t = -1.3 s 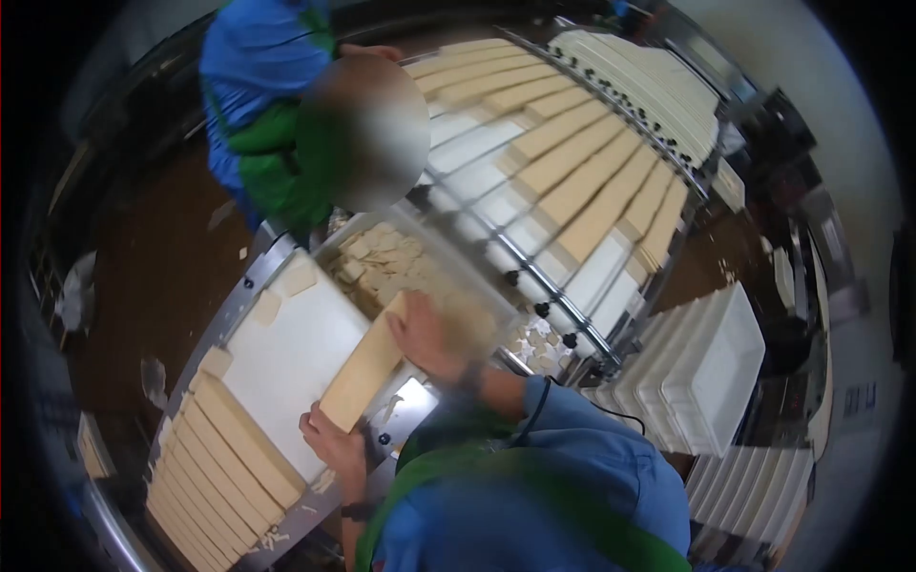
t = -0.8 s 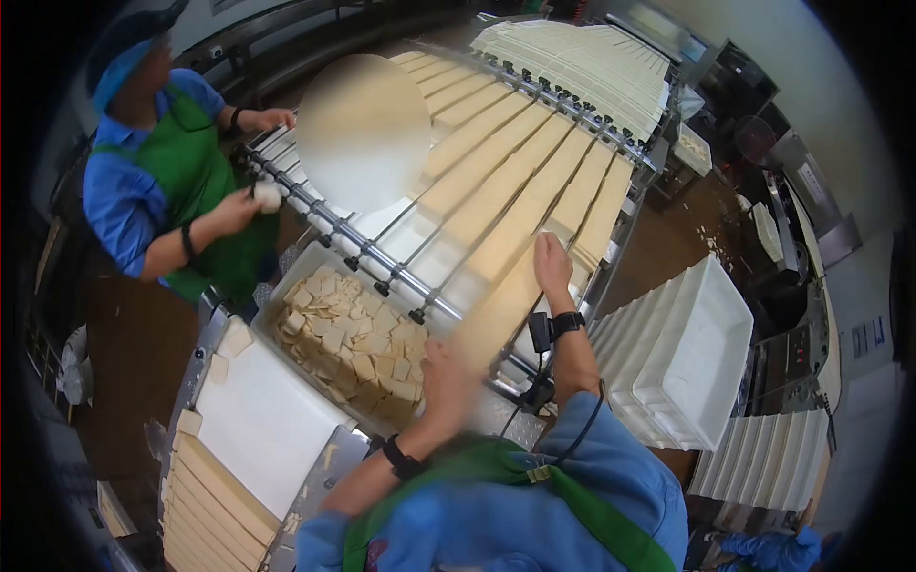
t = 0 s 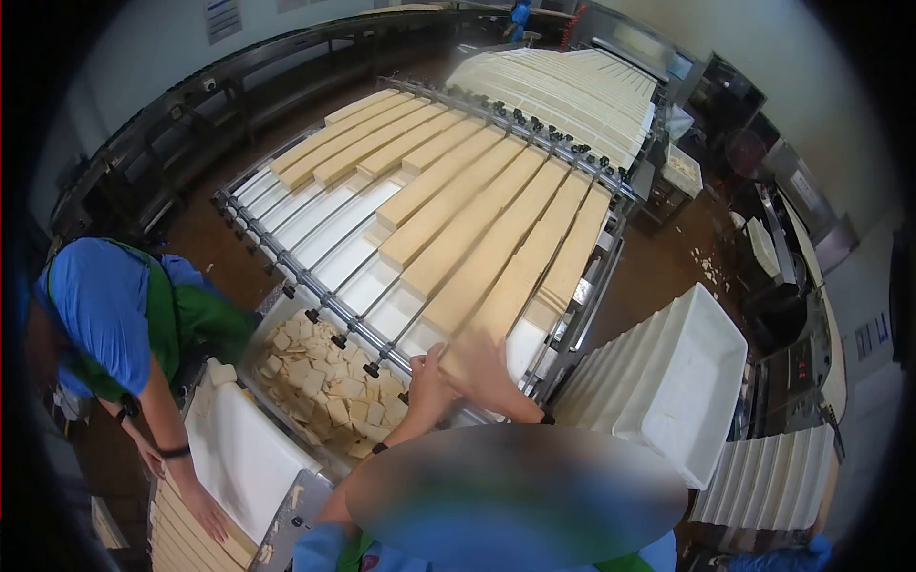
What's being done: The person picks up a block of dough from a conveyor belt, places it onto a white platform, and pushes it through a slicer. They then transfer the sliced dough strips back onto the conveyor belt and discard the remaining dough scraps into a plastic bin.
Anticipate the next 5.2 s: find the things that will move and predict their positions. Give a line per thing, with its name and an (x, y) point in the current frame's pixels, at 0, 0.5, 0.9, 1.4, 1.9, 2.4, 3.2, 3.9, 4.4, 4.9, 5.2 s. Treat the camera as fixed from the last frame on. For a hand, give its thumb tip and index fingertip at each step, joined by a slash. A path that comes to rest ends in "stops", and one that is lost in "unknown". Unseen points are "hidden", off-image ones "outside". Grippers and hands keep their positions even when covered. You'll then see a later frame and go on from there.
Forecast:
long beige stack of dough slices: hidden hidden (181, 530) (186, 529) (193, 498) (222, 461) (489, 391) (515, 367) (526, 343) stops
left hand: (454, 381)/(440, 342) (302, 434)/(289, 411) (246, 537)/(230, 532) (231, 550)/(219, 565) (232, 529)/(214, 540) (249, 511)/(219, 501) (457, 461)/(438, 416) (499, 405)/(478, 375) (477, 407)/(476, 372) (311, 453)/(288, 435) (266, 524)/(254, 518)
right hand: (449, 377)/(455, 337) (413, 376)/(419, 335) (233, 505)/(213, 487) (170, 496)/(156, 482) (181, 463)/(177, 445) (218, 425)/(225, 403) (536, 318)/(543, 318) (540, 314)/(555, 304) (489, 406)/(490, 367) (439, 401)/(441, 357) (277, 476)/(249, 457)

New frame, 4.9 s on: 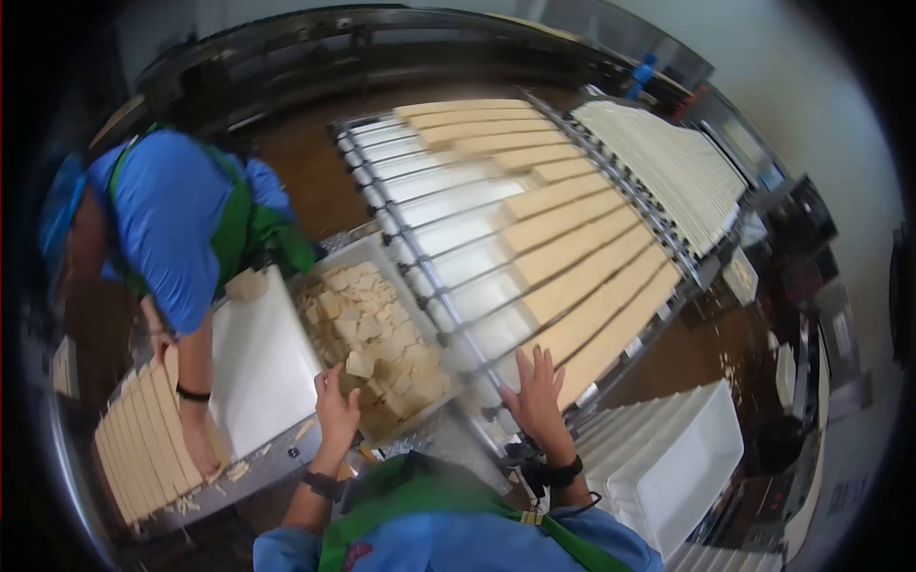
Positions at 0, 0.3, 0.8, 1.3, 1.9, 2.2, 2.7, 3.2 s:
long beige stack of dough slices: hidden (159, 421) (157, 417) (166, 409) (218, 365) (245, 352) (418, 227) (459, 211)
left hand: (354, 392)/(340, 367) (268, 443)/(259, 432) (198, 458)/(177, 466) (201, 447)/(179, 458) (239, 430)/(208, 408) (252, 416)/(221, 396) (377, 279)/(368, 235) (422, 248)/(411, 211)
right hand: (502, 388)/(521, 349) (319, 400)/(296, 371) (166, 382)/(155, 363) (171, 376)/(172, 370) (233, 326)/(245, 312) (262, 322)/(274, 306) (466, 201)/(476, 199) (473, 203)/(492, 211)

